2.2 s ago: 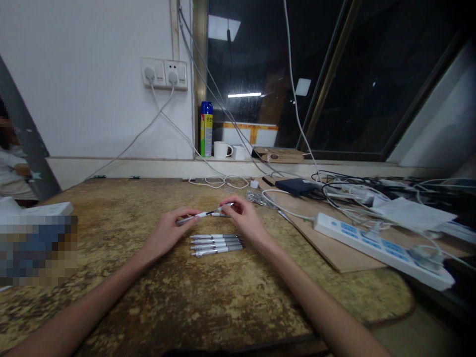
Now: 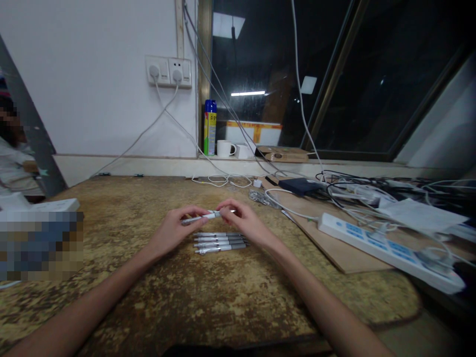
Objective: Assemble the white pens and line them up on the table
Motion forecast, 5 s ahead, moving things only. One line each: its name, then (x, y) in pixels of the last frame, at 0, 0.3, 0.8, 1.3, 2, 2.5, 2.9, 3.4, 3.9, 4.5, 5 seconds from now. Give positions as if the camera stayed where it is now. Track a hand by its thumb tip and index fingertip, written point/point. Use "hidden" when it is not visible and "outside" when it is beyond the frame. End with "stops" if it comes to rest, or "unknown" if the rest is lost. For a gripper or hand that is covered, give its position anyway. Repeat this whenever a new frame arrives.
white pen with gray grip: (208, 216) (209, 218) (209, 220) (204, 212) (194, 220) (199, 223) (220, 202) (242, 201) (246, 199) stops
left hand: (208, 219)/(212, 216) (209, 220)/(212, 219) (210, 222)/(212, 220) (202, 210)/(203, 209) (204, 208)/(211, 213) (209, 217)/(213, 222) (205, 211)/(212, 221) (197, 205)/(204, 213) (199, 217)/(203, 222) (200, 224)/(205, 226) (200, 224)/(205, 225)
right hand: (220, 210)/(217, 213) (220, 210)/(215, 214) (221, 209)/(216, 217) (216, 218)/(209, 220) (213, 214)/(216, 217) (213, 209)/(212, 212) (231, 184)/(226, 188) (256, 177)/(253, 186) (262, 177)/(257, 183) stops

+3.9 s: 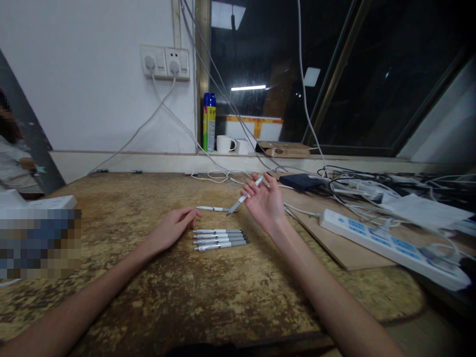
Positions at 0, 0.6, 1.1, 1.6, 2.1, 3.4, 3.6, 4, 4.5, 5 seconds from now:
white pen with gray grip: (245, 195) (245, 195) (247, 194) (222, 201) (212, 221) (218, 220) stops
left hand: (197, 213)/(202, 219) (199, 221)/(204, 223) (199, 221)/(204, 222) (203, 212)/(208, 206) (204, 220)/(205, 221) (199, 217)/(202, 220) (198, 216)/(203, 210) (201, 216)/(205, 212) (202, 218)/(199, 227) (202, 217)/(205, 218)
right hand: (263, 172)/(257, 178) (264, 172)/(257, 177) (266, 171)/(260, 178) (218, 202)/(214, 196) (219, 217)/(219, 222) (230, 211)/(233, 211) (228, 211)/(231, 212) (221, 213)/(221, 217) (221, 219)/(221, 227) (217, 219)/(218, 218)

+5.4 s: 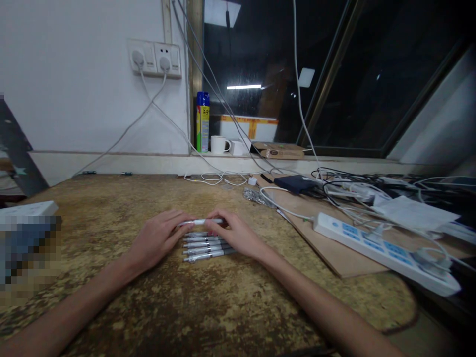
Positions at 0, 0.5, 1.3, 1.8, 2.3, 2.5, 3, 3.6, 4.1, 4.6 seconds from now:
white pen with gray grip: (202, 222) (203, 223) (203, 222) (204, 222) (203, 222) (199, 220) (195, 216) (189, 222) (185, 223) (182, 222)
right hand: (206, 224)/(207, 227) (207, 224)/(208, 225) (208, 224)/(206, 222) (208, 225)/(208, 221) (209, 225)/(210, 220) (212, 222)/(211, 217) (218, 213)/(215, 211) (214, 219)/(212, 216) (218, 215)/(215, 213) (225, 210)/(221, 210)

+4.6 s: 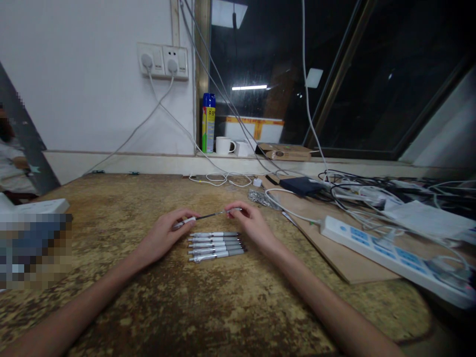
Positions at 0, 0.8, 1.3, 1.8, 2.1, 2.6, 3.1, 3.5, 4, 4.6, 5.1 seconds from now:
white pen with gray grip: (187, 221) (189, 222) (181, 214) (184, 220) (184, 220) (186, 219) (188, 215) (186, 211) (190, 216) (193, 220) (194, 221)
gray pen grip section: (231, 211) (234, 215) (246, 200) (247, 197) (246, 198) (247, 201) (247, 200) (243, 202) (238, 206) (232, 215) (229, 219)
thin pen ink refill: (205, 216) (210, 217) (222, 196) (221, 196) (221, 196) (222, 199) (222, 199) (218, 202) (212, 211) (211, 217) (211, 219)
left hand: (196, 221)/(201, 218) (198, 222)/(203, 219) (190, 214)/(191, 210) (193, 219)/(194, 218) (193, 220)/(194, 219) (193, 220)/(197, 216) (192, 217)/(197, 213) (193, 213)/(196, 210) (195, 217)/(200, 215) (199, 223)/(203, 220) (200, 223)/(203, 220)
right hand: (230, 210)/(226, 210) (224, 211)/(222, 222) (240, 197)/(238, 204) (242, 198)/(238, 197) (241, 196)/(237, 200) (244, 194)/(239, 206) (243, 195)/(239, 204) (238, 200)/(234, 205) (232, 206)/(229, 210) (222, 216)/(222, 221) (222, 214)/(220, 228)

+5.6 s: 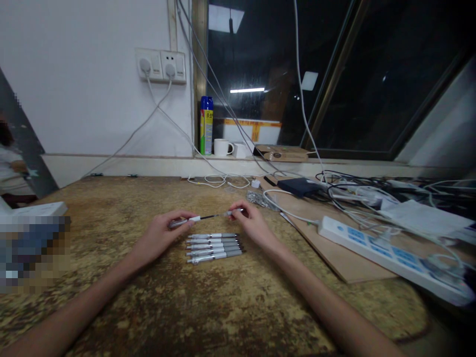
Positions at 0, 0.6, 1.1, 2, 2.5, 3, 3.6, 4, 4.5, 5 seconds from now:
white pen with gray grip: (190, 220) (189, 219) (190, 220) (202, 226) (204, 227) (204, 228) (204, 229) (205, 229) (205, 231) (205, 233)
left hand: (195, 221)/(198, 219) (193, 219)/(197, 219) (195, 221)/(199, 219) (201, 229)/(206, 226) (202, 230)/(207, 227) (203, 231)/(208, 227) (204, 232)/(208, 228) (203, 230)/(208, 229) (204, 233)/(208, 231) (205, 236)/(209, 233)
right hand: (231, 210)/(229, 211) (231, 208)/(231, 209) (229, 212)/(228, 211) (214, 222)/(213, 221) (214, 223)/(211, 222) (216, 221)/(211, 222) (217, 221)/(211, 225) (215, 223)/(210, 225) stops

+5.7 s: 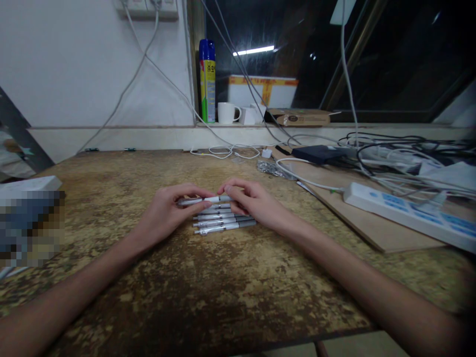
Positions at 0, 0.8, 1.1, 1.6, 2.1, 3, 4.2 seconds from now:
white pen with gray grip: (213, 199) (213, 200) (213, 201) (200, 189) (234, 177) (258, 167) (258, 165)
left hand: (211, 203)/(215, 199) (212, 203)/(215, 200) (210, 205)/(215, 200) (204, 187)/(206, 183) (197, 181)/(206, 179) (191, 189)/(199, 191) (193, 191)/(201, 193)
right hand: (224, 188)/(218, 197) (225, 192)/(218, 195) (224, 191)/(217, 198) (218, 194)/(211, 189) (244, 138)/(234, 153) (281, 128)/(268, 144) (272, 129)/(263, 145)

